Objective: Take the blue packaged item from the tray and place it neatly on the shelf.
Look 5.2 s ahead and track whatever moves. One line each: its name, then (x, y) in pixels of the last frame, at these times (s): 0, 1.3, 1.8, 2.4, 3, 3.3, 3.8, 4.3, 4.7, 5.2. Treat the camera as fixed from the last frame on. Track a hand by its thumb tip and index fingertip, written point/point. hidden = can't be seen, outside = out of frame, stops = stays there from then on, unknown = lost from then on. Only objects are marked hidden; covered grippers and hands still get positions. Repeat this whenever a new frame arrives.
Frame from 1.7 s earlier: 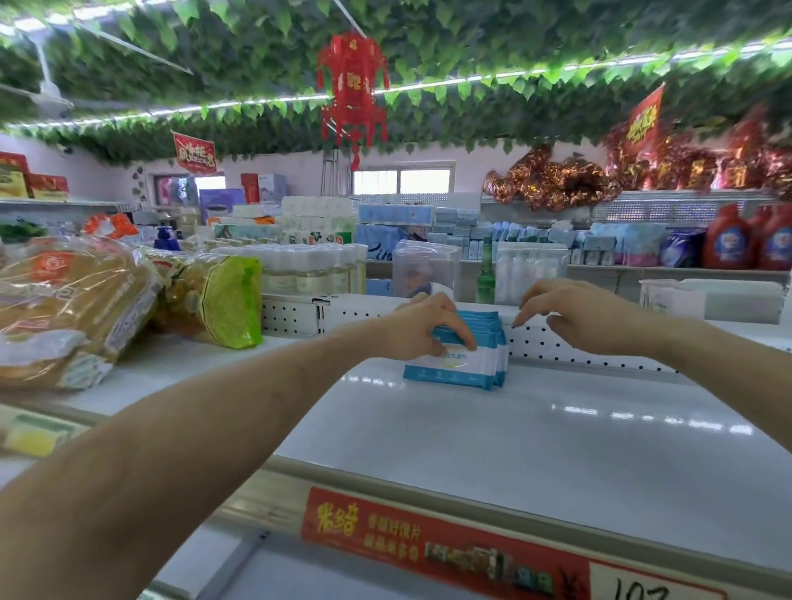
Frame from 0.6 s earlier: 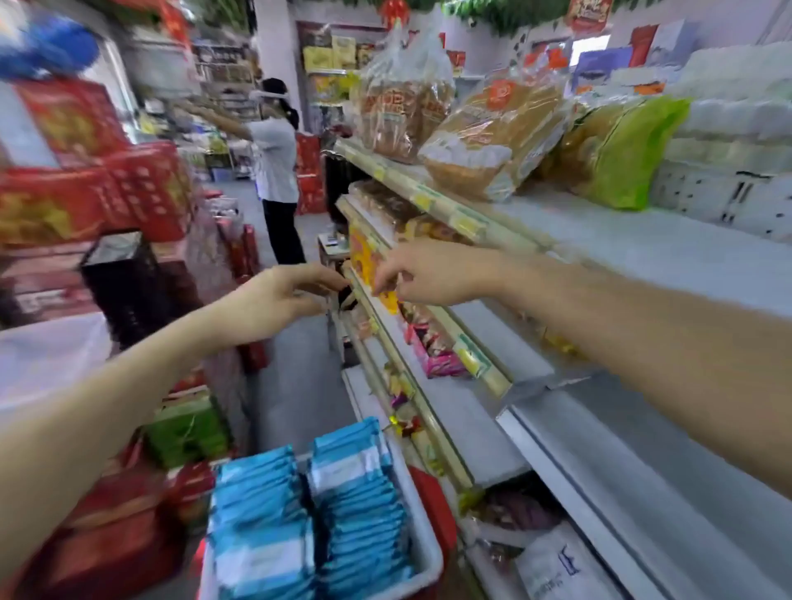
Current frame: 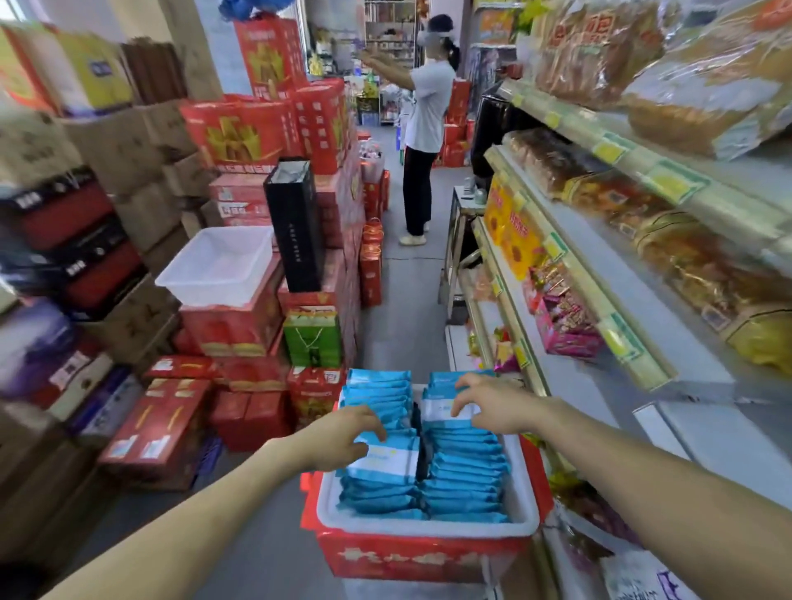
blue and white wipes pack: (382, 459) (389, 352) (528, 175) outside outside outside outside outside stops
blue and white wipes pack: (449, 408) (483, 348) (664, 161) outside outside hidden hidden hidden hidden hidden
left hand: (358, 447)/(378, 441) (376, 349)/(413, 348) (511, 172)/(562, 172) outside outside unknown
right hand: (479, 416)/(454, 419) (507, 330)/(457, 338) (720, 139)/(633, 142) unknown

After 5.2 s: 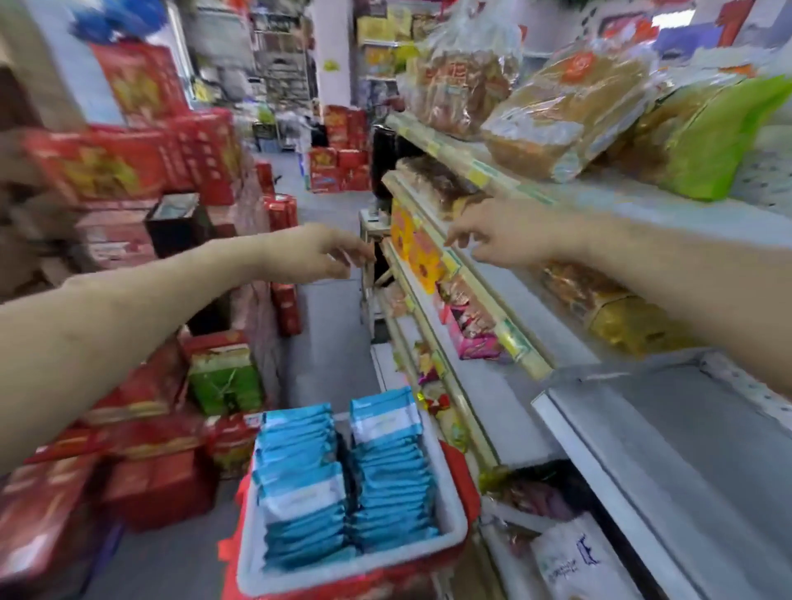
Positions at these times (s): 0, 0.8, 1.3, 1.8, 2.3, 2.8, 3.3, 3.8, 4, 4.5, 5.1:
blue and white wipes pack: (302, 496) (302, 496) (304, 499) (306, 501) (299, 433) (388, 176) (681, 143) outside outside outside outside
blue and white wipes pack: (385, 419) (385, 419) (380, 434) (387, 415) (403, 359) (504, 188) outside outside outside outside hidden
left hand: (341, 273)/(371, 267) (280, 488)/(307, 477) (284, 500)/(312, 502) (290, 498)/(322, 501) (295, 431)/(333, 422) (377, 171)/(420, 172) (660, 136)/(740, 142) outside outside outside outside
right hand: (473, 251)/(449, 247) (393, 421)/(375, 425) (400, 432)/(374, 447) (402, 406)/(370, 423) (409, 356)/(381, 371) (521, 183)/(481, 193) outside outside outside outside outside

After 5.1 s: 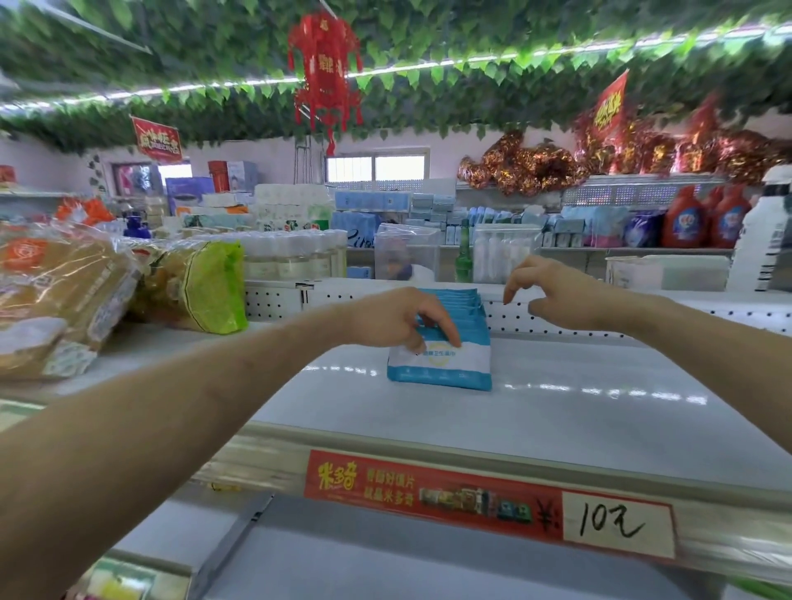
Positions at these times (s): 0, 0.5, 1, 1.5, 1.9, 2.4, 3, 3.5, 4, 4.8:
blue and white wipes pack: hidden hidden hidden hidden hidden outside hidden hidden outside (245, 337)
blue and white wipes pack: outside outside outside outside outside outside outside outside outside (406, 347)
left hand: (418, 347)/(452, 339) (367, 318)/(395, 308) outside unknown
right hand: (533, 309)/(505, 306) (465, 284)/(433, 282) (126, 365)/(76, 363) outside outside outside outside outside outside (413, 340)/(365, 355)

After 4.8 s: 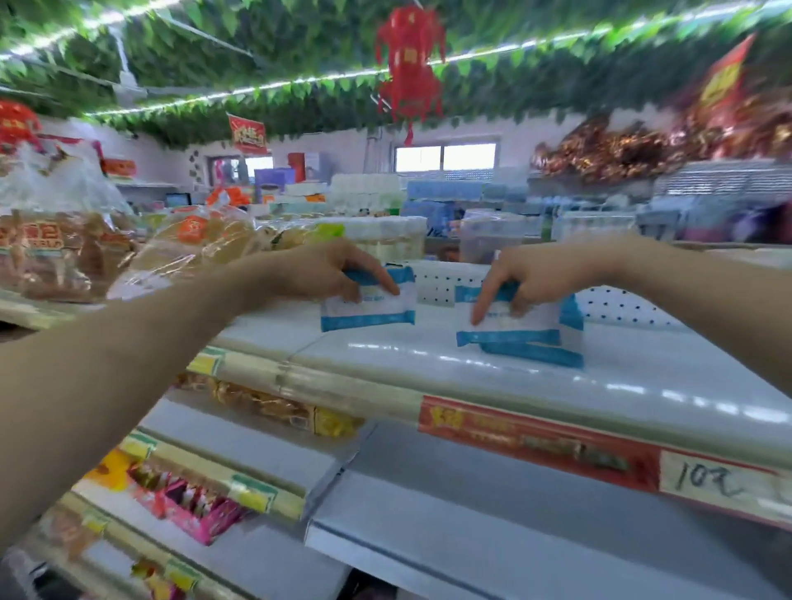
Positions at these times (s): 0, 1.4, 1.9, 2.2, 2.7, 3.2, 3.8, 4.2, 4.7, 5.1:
blue and white wipes pack: (368, 301) (523, 343) (536, 349) stops
blue and white wipes pack: (507, 317) (598, 350) (598, 350) (598, 350) hidden hidden hidden hidden hidden hidden
left hand: (361, 292)/(397, 286) (514, 330)/(552, 321) (515, 334)/(554, 324) (420, 306)/(446, 288) (69, 472)/(103, 434) outside outside outside unknown
right hand: (512, 312)/(470, 321) (625, 311)/(588, 271) (627, 287)/(589, 265) (515, 272)/(478, 258) (223, 370)/(178, 371) outside outside outside outside outside

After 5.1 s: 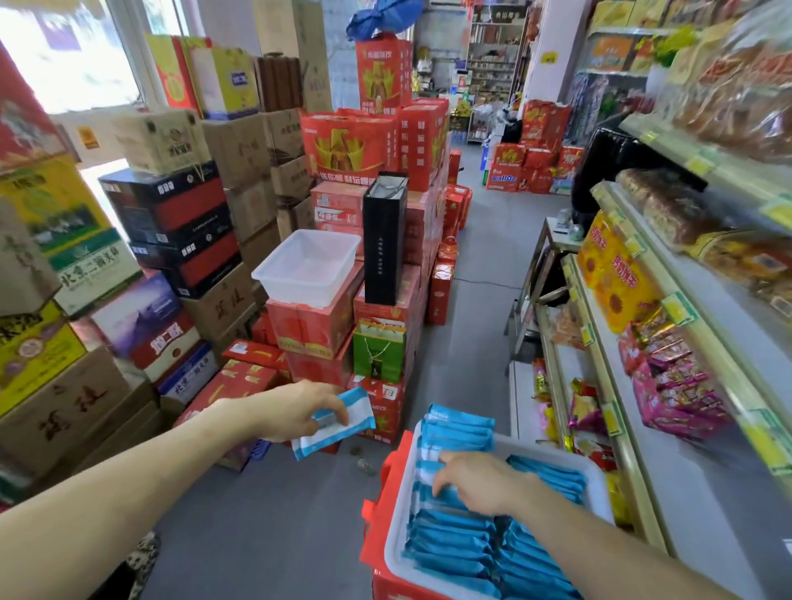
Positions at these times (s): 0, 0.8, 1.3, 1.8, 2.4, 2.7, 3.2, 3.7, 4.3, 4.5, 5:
blue and white wipes pack: (334, 423) (722, 182) outside hidden hidden hidden hidden hidden hidden hidden hidden
blue and white wipes pack: (436, 470) outside hidden hidden hidden hidden hidden hidden hidden hidden hidden
left hand: (317, 422)/(349, 422) (678, 171)/(720, 192) outside unknown
right hand: (468, 481)/(438, 492) outside unknown

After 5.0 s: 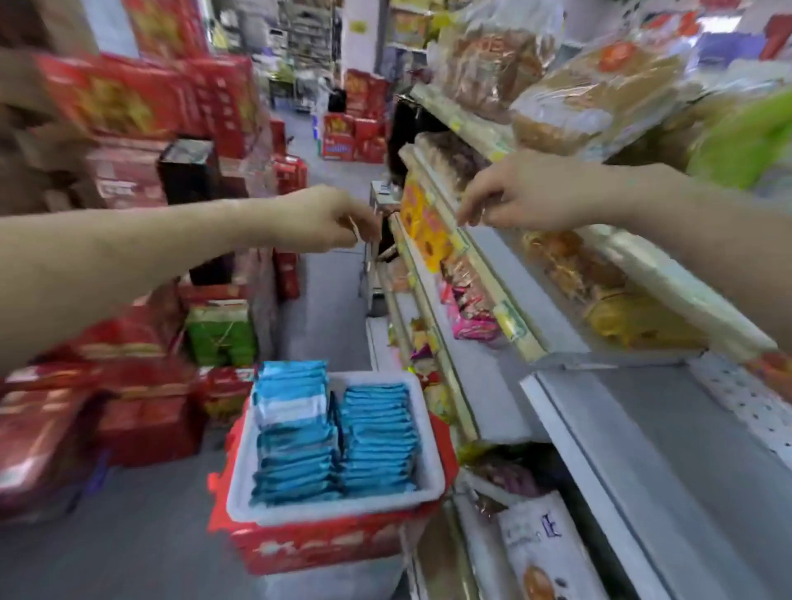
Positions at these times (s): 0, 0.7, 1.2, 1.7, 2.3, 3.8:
blue and white wipes pack: (292, 408) (292, 408) (293, 408) (173, 322) (189, 311) outside
blue and white wipes pack: hidden hidden hidden (280, 394) (281, 387) outside
left hand: (343, 241)/(370, 243) (271, 417)/(290, 397) (275, 425)/(300, 423) (162, 339)/(191, 337) (187, 325)/(209, 329) outside
right hand: (488, 218)/(462, 227) (384, 418)/(372, 424) (368, 390)/(349, 400) (304, 386)/(284, 390) (320, 385)/(291, 400) outside

